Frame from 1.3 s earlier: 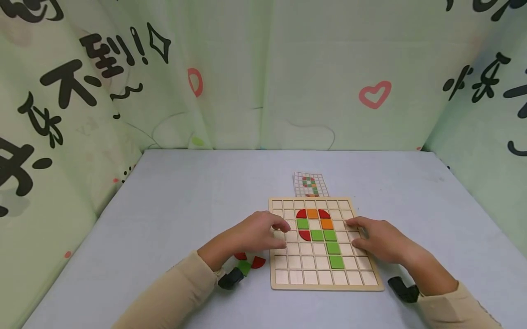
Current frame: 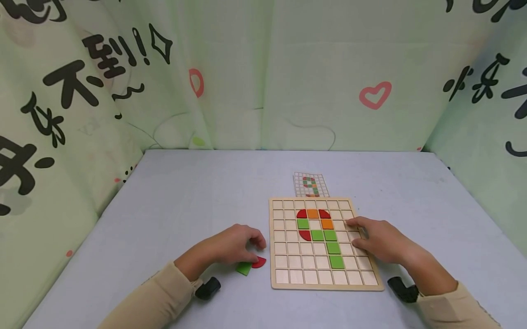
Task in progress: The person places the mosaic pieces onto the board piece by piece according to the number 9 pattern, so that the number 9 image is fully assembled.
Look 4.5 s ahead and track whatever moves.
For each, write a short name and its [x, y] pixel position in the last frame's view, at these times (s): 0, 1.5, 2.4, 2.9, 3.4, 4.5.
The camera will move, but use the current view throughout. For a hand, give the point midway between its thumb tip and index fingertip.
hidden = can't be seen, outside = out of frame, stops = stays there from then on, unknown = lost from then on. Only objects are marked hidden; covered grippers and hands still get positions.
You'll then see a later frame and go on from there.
red quarter-circle tile: [259, 262] [260, 260] [262, 257] [268, 253] [286, 257] [328, 271]
left hand: [272, 253] [269, 257] [271, 255] [277, 253] [294, 256] [336, 270]

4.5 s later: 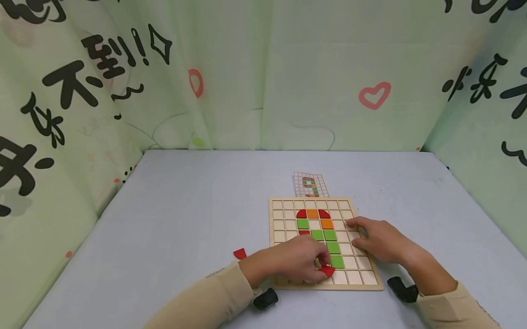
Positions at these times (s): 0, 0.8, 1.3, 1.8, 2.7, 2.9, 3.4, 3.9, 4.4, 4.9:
red quarter-circle tile: [328, 271] [335, 277] [336, 277] [338, 275] stops
left hand: [335, 270] [342, 274] [343, 274] [345, 274] stops

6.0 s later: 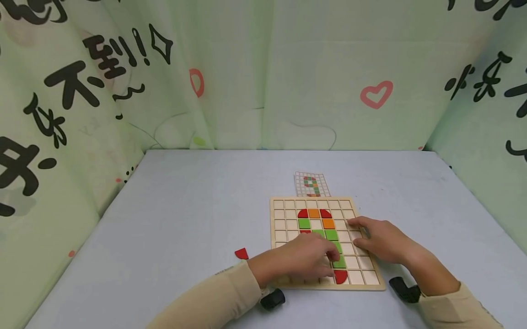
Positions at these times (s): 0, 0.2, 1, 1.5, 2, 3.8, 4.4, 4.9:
left hand: [343, 267] [340, 262] [314, 246] [301, 245] [291, 248] [260, 260] stops

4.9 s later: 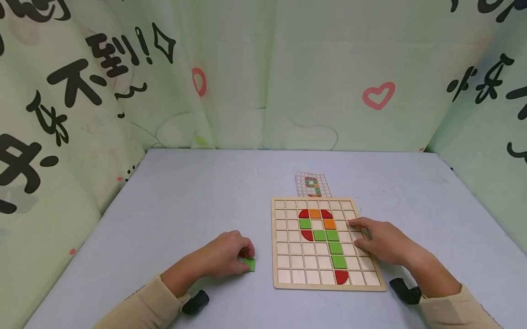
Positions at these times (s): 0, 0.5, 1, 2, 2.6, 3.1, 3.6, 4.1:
green square tile: [249, 265] [249, 265] [252, 265] [278, 260] [292, 260] [304, 262] [318, 267] [326, 273]
left hand: [260, 262] [262, 262] [264, 262] [290, 257] [305, 257] [315, 259] [329, 263] [335, 268]

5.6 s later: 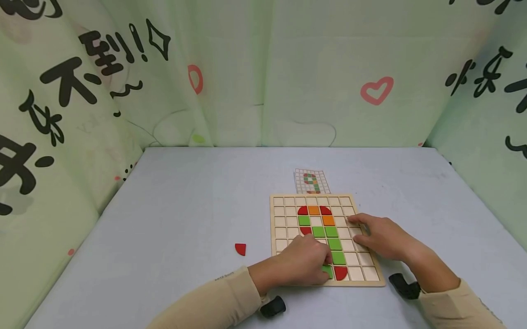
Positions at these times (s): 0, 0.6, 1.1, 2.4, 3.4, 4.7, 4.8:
left hand: [335, 267] [337, 269] [333, 268] [334, 269] [316, 258] [277, 247] [273, 246]

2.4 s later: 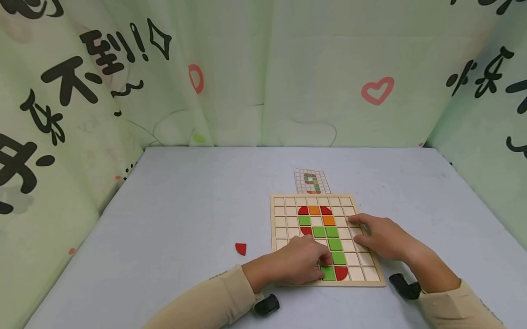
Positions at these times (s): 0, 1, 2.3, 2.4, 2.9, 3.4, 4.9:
left hand: [335, 269] [316, 258] [277, 247] [273, 246] [259, 246] stops

